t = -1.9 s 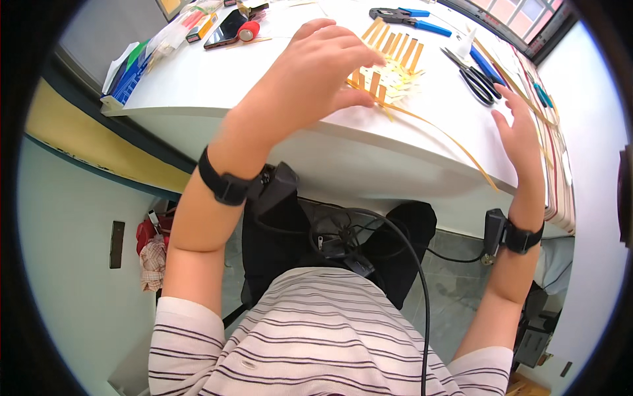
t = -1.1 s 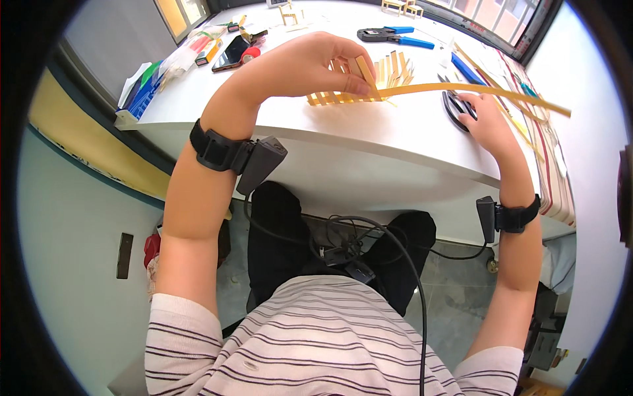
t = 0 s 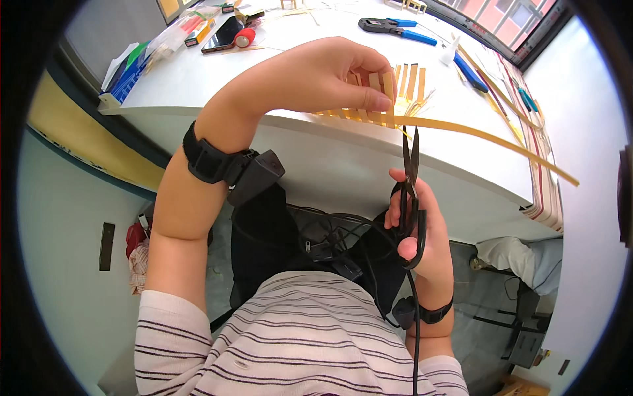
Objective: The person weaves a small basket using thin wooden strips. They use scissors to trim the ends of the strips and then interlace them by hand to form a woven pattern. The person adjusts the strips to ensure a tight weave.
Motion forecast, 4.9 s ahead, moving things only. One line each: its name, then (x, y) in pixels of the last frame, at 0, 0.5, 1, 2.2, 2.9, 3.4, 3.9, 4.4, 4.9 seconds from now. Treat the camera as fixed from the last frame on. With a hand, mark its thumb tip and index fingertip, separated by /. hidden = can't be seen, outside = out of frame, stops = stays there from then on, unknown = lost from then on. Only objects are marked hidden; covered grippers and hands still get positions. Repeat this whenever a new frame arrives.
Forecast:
woven wooden-strip basket: (381, 99) (391, 108) (362, 77) (359, 90) (357, 89) (356, 87) (355, 87) (357, 90) (359, 94)
black scissors: (410, 193) (412, 184) (409, 161) (394, 181) (395, 148) (394, 152) (400, 175) (403, 187) (401, 181)
long thin wooden strip: (490, 137) (490, 159) (479, 93) (468, 129) (461, 121) (463, 119) (466, 116) (464, 126) (464, 131)
left hand: (384, 108)/(382, 103) (394, 121)/(391, 113) (386, 82)/(375, 75) (383, 105)/(370, 99) (388, 98)/(373, 92) (388, 97)/(371, 92) (377, 95)/(369, 90) (379, 103)/(369, 97) (383, 107)/(373, 102)
right hand: (407, 259)/(394, 170) (392, 215)/(393, 163) (393, 178)/(390, 142) (369, 194)/(381, 156) (393, 143)/(375, 137) (378, 162)/(375, 140) (415, 197)/(373, 162) (410, 216)/(376, 172) (414, 206)/(377, 172)

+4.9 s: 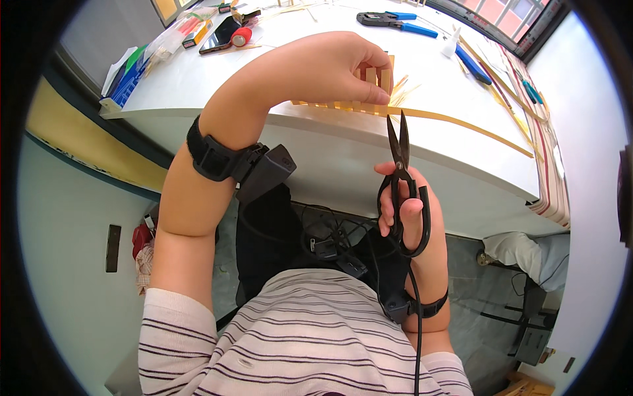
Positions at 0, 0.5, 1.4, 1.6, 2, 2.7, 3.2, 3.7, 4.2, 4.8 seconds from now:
woven wooden-strip basket: (358, 89) (352, 89) (343, 54) (357, 60) (358, 86) (363, 132) (348, 160) (324, 140) (324, 144) (334, 170)
black scissors: (402, 178) (397, 173) (441, 229) (447, 219) (442, 176) (440, 186) (449, 191) (416, 217) (402, 228) (419, 255)
long thin wooden strip: (467, 125) (467, 121) (440, 102) (450, 76) (497, 174) (493, 200) (494, 198) (470, 164) (479, 161) (477, 142)
left hand: (383, 102)/(372, 98) (385, 101)/(371, 95) (361, 103)/(365, 97) (360, 105)/(361, 94) (375, 159)/(390, 154) (384, 205)/(391, 195) (283, 184)/(306, 158) (278, 151)/(283, 139) (261, 155)/(259, 128) (268, 160)/(271, 142)
right hand: (415, 204)/(378, 168) (394, 194)/(377, 162) (442, 282)/(417, 203) (449, 273)/(428, 198) (426, 211)/(426, 151) (411, 171)/(432, 151) (404, 186)/(427, 158) (425, 247)/(393, 194) (415, 247)/(376, 211) (399, 212)/(376, 195)

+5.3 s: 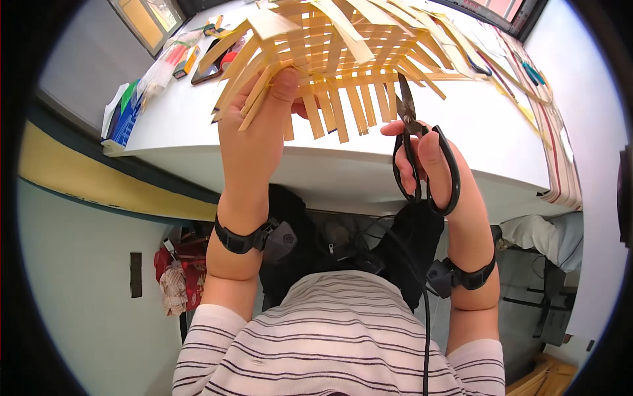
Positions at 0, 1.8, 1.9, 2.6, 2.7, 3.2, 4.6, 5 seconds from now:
woven wooden-strip basket: (331, 51) (324, 34) (320, 34) (337, 75) (340, 77) (356, 81) (381, 67) (381, 67)
black scissors: (415, 141) (411, 113) (414, 110) (493, 120) (494, 121) hidden (488, 127) (488, 127)
long thin wooden strip: (450, 76) (430, 76) (430, 76) (430, 76) (430, 76) (430, 76) (419, 63) (412, 63)
left hand: (291, 70)/(295, 61) (289, 56)/(296, 52) (286, 56)/(295, 53) (303, 60)/(307, 72) (307, 59)/(300, 66) (337, 106)/(349, 94) (378, 96)/(374, 77) (373, 91)/(361, 86)
right hand: (431, 125)/(389, 145) (423, 91)/(386, 125) (430, 92)/(386, 123) (493, 130)/(498, 109) (494, 127)/(498, 108) (434, 84)/(431, 69) (434, 69)/(432, 66) (431, 62)/(428, 60)

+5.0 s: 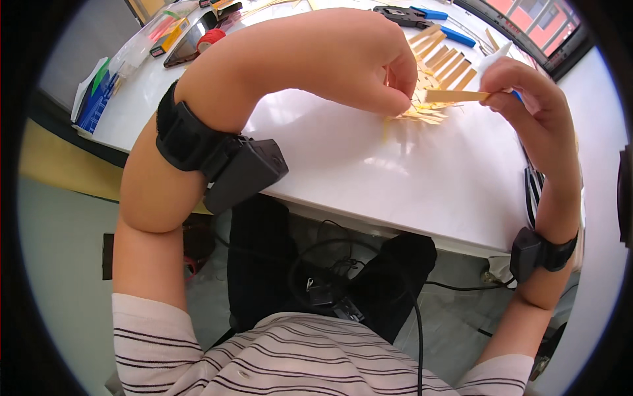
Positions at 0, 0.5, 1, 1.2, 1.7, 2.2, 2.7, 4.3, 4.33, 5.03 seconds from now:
long thin wooden strip: (480, 96) (463, 97) (463, 91) (464, 93) (442, 112) (442, 109) (440, 117) (441, 133) (442, 134) (446, 138)
left hand: (398, 113)/(381, 100) (403, 127)/(397, 112) (414, 137)/(404, 115) (397, 114)/(387, 107) (394, 105)/(383, 106) (404, 103)/(386, 108) (419, 113)/(387, 111) (449, 143)/(394, 117) (428, 141)/(392, 115) (380, 126)/(382, 110)
right hand: (487, 93)/(483, 88) (478, 96)/(478, 93) (478, 90)/(475, 81) (473, 91)/(471, 86) (457, 105)/(457, 101) (459, 102)/(459, 98) (455, 112)/(454, 107) (465, 128)/(463, 118) (465, 130)/(463, 119) (471, 147)/(470, 134)

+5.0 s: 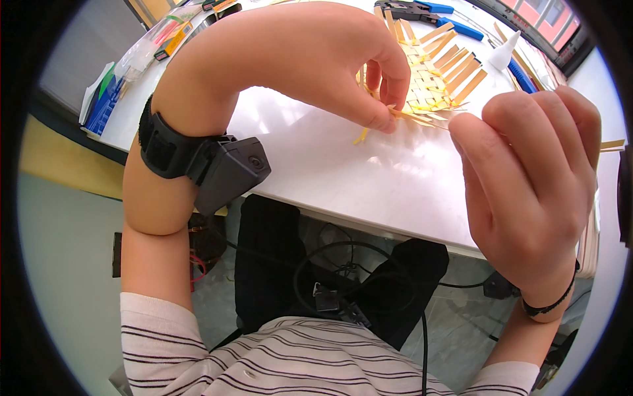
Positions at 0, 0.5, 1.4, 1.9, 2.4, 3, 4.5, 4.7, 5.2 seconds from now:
woven wooden-strip basket: (415, 77) (419, 79) (412, 78) (414, 77) (423, 74) (428, 74) stops
long thin wooden strip: (445, 127) (468, 127) (448, 114) (442, 114) (436, 114) (437, 119) (435, 111) stops
left hand: (381, 123)/(383, 106) (375, 116)/(382, 106) (363, 96)/(378, 105) (389, 125)/(378, 108) (416, 100)/(411, 92) (415, 112)/(405, 102) (411, 114)/(398, 99) (409, 113)/(397, 99) (405, 118)/(395, 102)
right hand: (480, 143)/(477, 126) (488, 128)/(488, 125) (464, 117)/(465, 112) (463, 117)/(463, 112) (452, 120)/(451, 109) (455, 121)/(454, 111) (444, 113)/(450, 104) (450, 114)/(457, 107) (458, 114)/(460, 106)

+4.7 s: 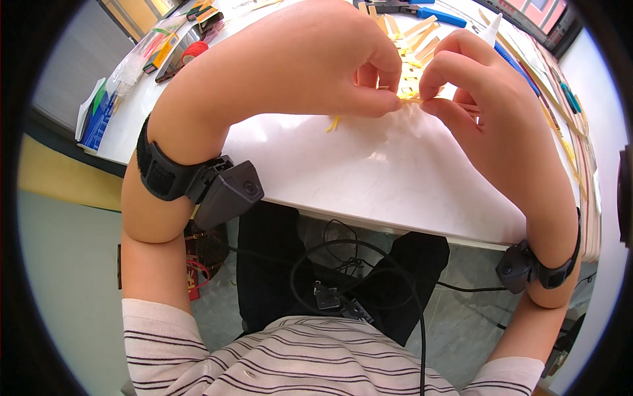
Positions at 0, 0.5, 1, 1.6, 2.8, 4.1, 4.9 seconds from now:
left hand: (389, 106)/(376, 93) (385, 111)/(374, 96) (384, 113)/(375, 98) (382, 98)/(372, 88) (389, 87)/(370, 86) (361, 90)/(370, 86) (369, 104)/(371, 94)
right hand: (431, 103)/(436, 95) (439, 102)/(440, 94) (430, 111)/(435, 105) (440, 93)/(440, 83) (436, 97)/(437, 89) (437, 92)/(441, 84) (438, 97)/(440, 92)

